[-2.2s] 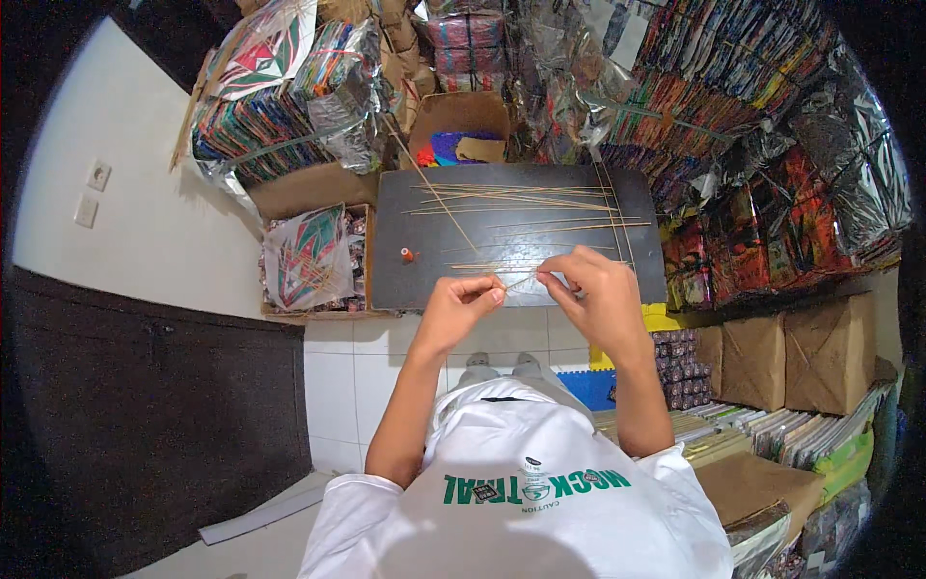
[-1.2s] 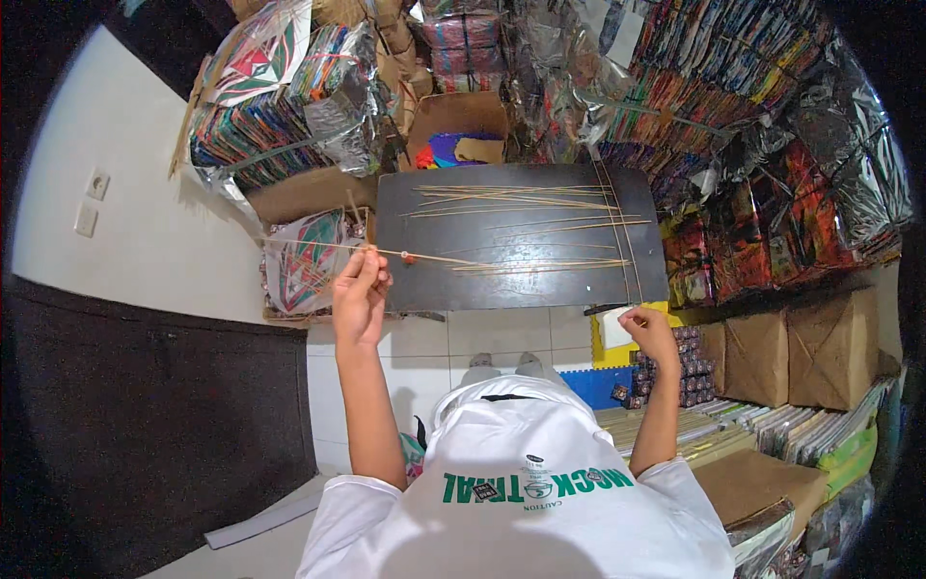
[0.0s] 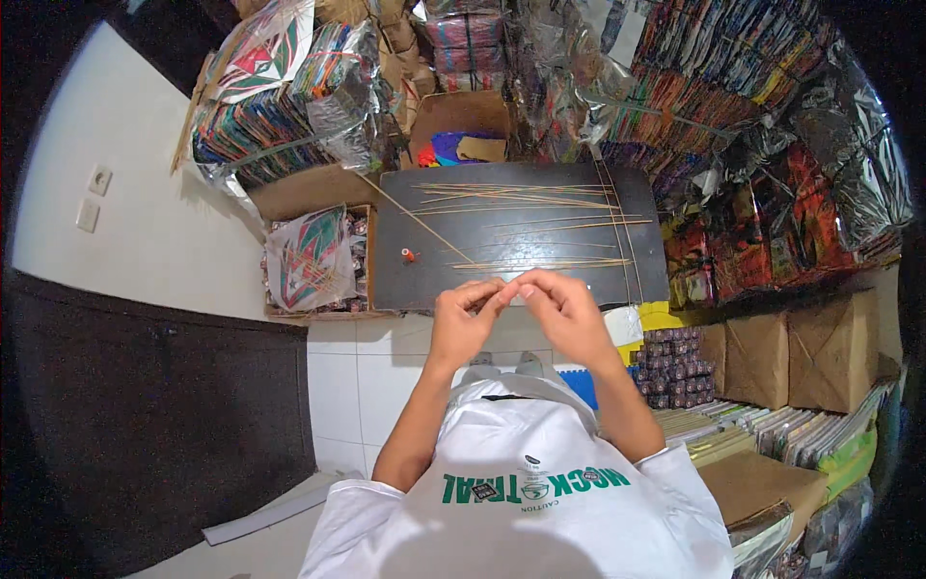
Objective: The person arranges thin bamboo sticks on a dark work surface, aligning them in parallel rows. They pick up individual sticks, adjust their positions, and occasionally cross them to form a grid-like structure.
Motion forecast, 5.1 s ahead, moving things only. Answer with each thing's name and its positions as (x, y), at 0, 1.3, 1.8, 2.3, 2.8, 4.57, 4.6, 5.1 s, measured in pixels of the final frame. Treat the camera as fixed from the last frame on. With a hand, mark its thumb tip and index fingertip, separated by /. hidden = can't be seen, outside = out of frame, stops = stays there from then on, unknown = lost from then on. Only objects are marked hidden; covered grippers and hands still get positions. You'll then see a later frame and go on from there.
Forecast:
crossed bamboo sticks (kite frame): (505, 285) (495, 263) (501, 286) (406, 274) (435, 263) (340, 222) (340, 220) (485, 207)
left hand: (504, 294)/(504, 291) (493, 272)/(497, 262) (495, 295)/(496, 289) (409, 285)/(415, 278) (438, 274)/(441, 262) (333, 231)/(335, 222) (335, 228)/(336, 219) (486, 211)/(492, 206)
right hand: (524, 292)/(511, 296) (518, 303)/(502, 283) (519, 304)/(506, 307) (634, 275)/(629, 280) (592, 317)/(591, 297) (603, 314)/(598, 318) (606, 317)/(602, 318) (521, 246)/(504, 226)

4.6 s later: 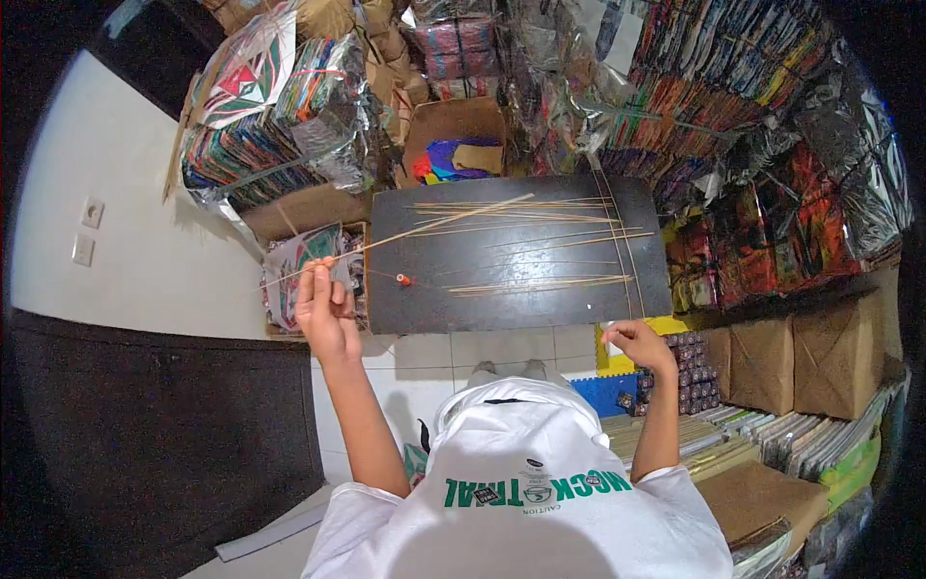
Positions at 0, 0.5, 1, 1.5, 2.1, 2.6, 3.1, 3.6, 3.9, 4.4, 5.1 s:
crossed bamboo sticks (kite frame): (327, 261) (475, 246) (497, 277) (381, 289) (474, 291) (475, 304) (396, 320) (411, 303) (476, 310) (485, 335) (337, 322)
left hand: (322, 269)/(323, 260) (476, 250)/(483, 243) (489, 284)/(491, 278) (375, 295)/(381, 289) (470, 296)/(472, 285) (474, 313)/(479, 306) (394, 328)/(397, 317) (410, 308)/(414, 296) (475, 318)/(480, 307) (481, 343)/(486, 337) (336, 330)/(338, 320)
right hand: (606, 340)/(602, 341) (514, 284)/(496, 261) (530, 280)/(517, 285) (625, 298)/(622, 300) (519, 318)/(508, 287) (505, 343)/(493, 343) (623, 301)/(618, 302) (601, 334)/(603, 306) (504, 358)/(493, 330) (518, 357)/(505, 360) (640, 338)/(635, 339)

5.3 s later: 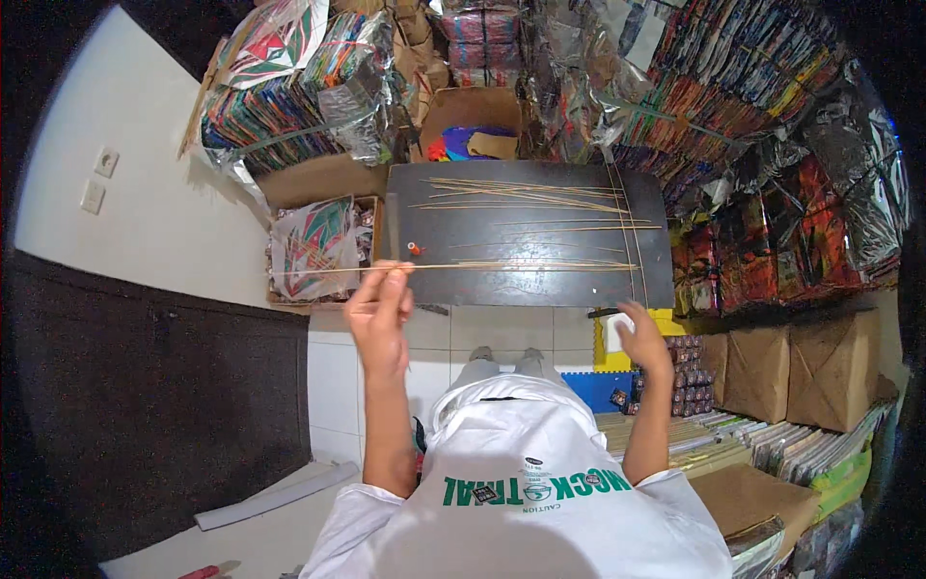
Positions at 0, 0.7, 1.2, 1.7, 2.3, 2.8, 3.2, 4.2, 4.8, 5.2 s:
crossed bamboo sticks (kite frame): (401, 266) (482, 282) (461, 307) (398, 264) (482, 271) (499, 305) (417, 290) (481, 275) (473, 313) (340, 273)
left hand: (398, 274)/(403, 264) (482, 287)/(488, 283) (455, 309)/(462, 305) (398, 269)/(403, 258) (480, 277)/(486, 267) (496, 312)/(501, 307) (414, 294)/(421, 285) (477, 279)/(483, 272) (465, 315)/(472, 311) (338, 280)/(339, 269)
right hand: (617, 322)/(618, 302) (502, 325)/(487, 327) (633, 273)/(624, 278) (649, 330)/(644, 319) (509, 325)/(492, 325) (552, 302)/(540, 308) (638, 292)/(634, 295) (511, 328)/(496, 324) (642, 254)/(633, 258) (650, 324)/(649, 326)

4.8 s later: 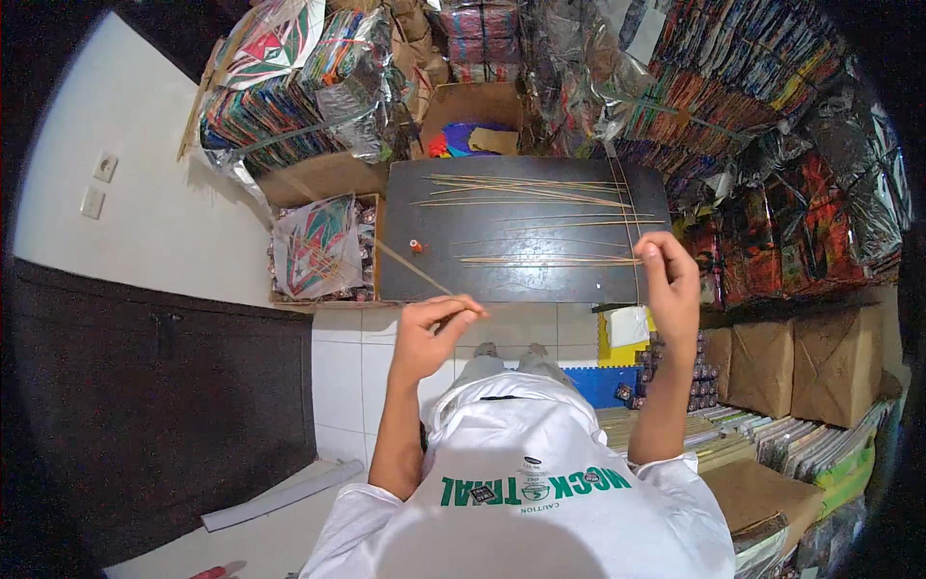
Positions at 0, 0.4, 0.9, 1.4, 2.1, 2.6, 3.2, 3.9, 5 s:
crossed bamboo sticks (kite frame): (476, 311) (341, 273) (483, 269) (486, 272) (464, 291) (327, 248) (464, 257) (465, 278) (485, 267)
left hand: (468, 313)/(475, 309) (339, 280)/(340, 269) (475, 273)/(480, 263) (484, 275)/(488, 267) (461, 293)/(468, 287) (324, 253)/(324, 244) (455, 260)/(459, 249) (462, 286)/(469, 281) (479, 271)/(483, 262)
right hand: (645, 249)/(636, 254) (654, 320)/(652, 321) (558, 299)/(552, 269) (517, 329)/(503, 325) (593, 299)/(583, 298) (598, 343)/(592, 347) (551, 300)/(547, 265) (537, 311)/(529, 318) (543, 300)/(538, 270)

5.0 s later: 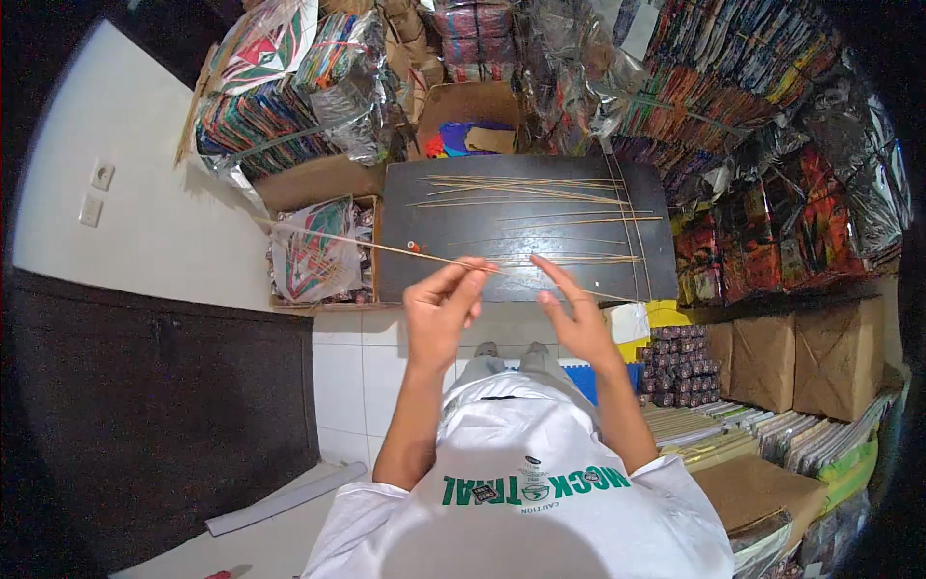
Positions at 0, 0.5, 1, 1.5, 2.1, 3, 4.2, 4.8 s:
crossed bamboo sticks (kite frame): (482, 268) (482, 278) (405, 295) (461, 337) (461, 345) (463, 351) (461, 340) (433, 315)
left hand: (475, 272)/(480, 262) (478, 280)/(485, 274) (402, 300)/(407, 292) (454, 338)/(463, 330) (452, 344)/(462, 337) (453, 350)/(462, 343) (448, 343)/(455, 336) (426, 319)/(435, 314)
right hand: (542, 300)/(536, 269) (499, 325)/(489, 325) (587, 285)/(575, 277) (586, 252)/(572, 258) (603, 260)/(592, 264) (603, 278)/(591, 281) (600, 258)/(594, 239) (586, 301)/(583, 297)

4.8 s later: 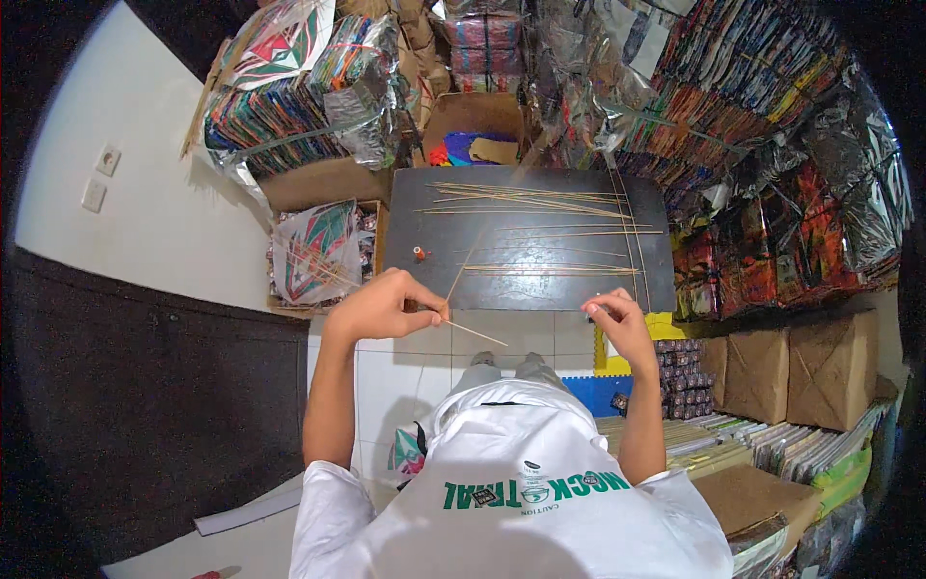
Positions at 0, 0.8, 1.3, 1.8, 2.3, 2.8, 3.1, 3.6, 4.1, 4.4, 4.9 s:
crossed bamboo sticks (kite frame): (443, 318) (484, 308) (472, 289) (484, 289) (481, 276) (448, 233) (449, 240) (447, 326) (389, 264) (448, 271) (470, 264)
left hand: (435, 321)/(444, 318) (474, 312)/(479, 306) (463, 292)/(472, 286) (476, 298)/(487, 286) (473, 281)/(480, 271) (443, 239)/(447, 234) (447, 248)/(446, 241) (433, 327)/(440, 324) (385, 268)/(393, 257) (441, 275)/(452, 262) (461, 271)/(470, 258)
right hand: (589, 309)/(586, 306) (544, 289)/(528, 293) (520, 343)/(515, 349) (507, 312)/(496, 298) (496, 318)/(484, 317) (521, 309)/(511, 310) (533, 329)/(523, 329) (630, 261)/(625, 255) (649, 353)/(650, 356) (604, 309)/(605, 284) (529, 319)/(510, 322)

